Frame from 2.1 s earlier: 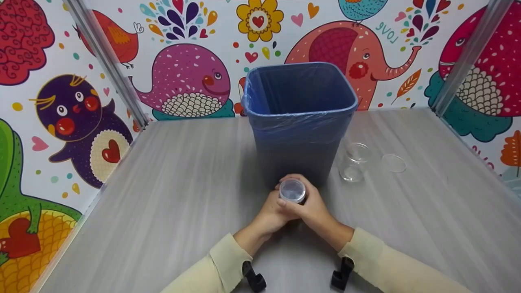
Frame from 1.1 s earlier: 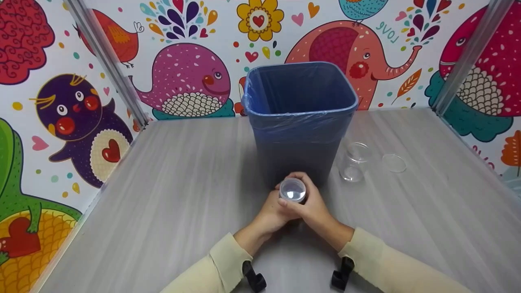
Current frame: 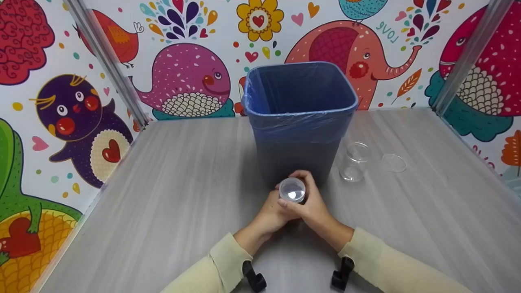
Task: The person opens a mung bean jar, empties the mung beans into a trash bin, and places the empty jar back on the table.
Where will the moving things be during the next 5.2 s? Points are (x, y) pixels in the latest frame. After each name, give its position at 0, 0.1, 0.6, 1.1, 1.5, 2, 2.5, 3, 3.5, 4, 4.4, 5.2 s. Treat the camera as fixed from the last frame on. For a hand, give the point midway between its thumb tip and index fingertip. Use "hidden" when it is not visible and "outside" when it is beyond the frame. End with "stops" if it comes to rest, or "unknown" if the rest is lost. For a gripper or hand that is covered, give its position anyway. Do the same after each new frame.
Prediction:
clear round jar lid: (291, 190) (292, 190) (292, 189) (292, 189) (292, 189) (291, 187) (295, 179) (316, 179) (332, 189) (335, 198) (340, 203) (347, 204)
right hand: (282, 193) (283, 193) (281, 194) (279, 193) (282, 194) (282, 190) (287, 180) (304, 184) (330, 202) (336, 212) (343, 214) (341, 202)

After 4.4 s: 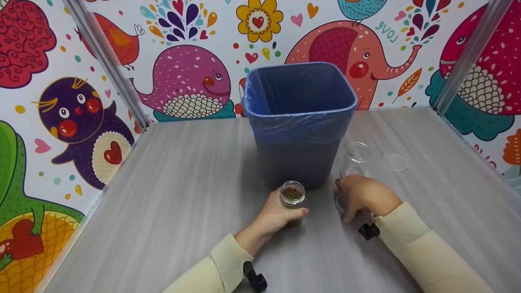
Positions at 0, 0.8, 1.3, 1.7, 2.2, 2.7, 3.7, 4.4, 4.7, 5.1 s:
clear mung bean jar: (292, 202) (293, 202) (292, 202) (292, 202) (292, 201) (292, 201) (244, 163) (207, 117) (209, 94) (220, 79)
left hand: (304, 207) (304, 207) (304, 207) (304, 207) (304, 208) (304, 207) (257, 159) (216, 100) (223, 80) (235, 71)
right hand: (344, 214) (342, 202) (364, 148) (352, 113) (322, 115) stops

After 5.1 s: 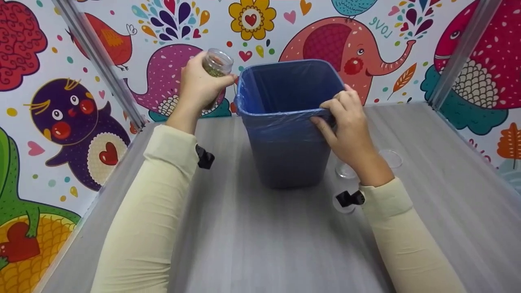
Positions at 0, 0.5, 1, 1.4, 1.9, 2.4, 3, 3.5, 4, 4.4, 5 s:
clear mung bean jar: (212, 78) (225, 71) (229, 72) (230, 75) (231, 74) (231, 74) (232, 73) stops
left hand: (227, 70) (240, 67) (247, 73) stops

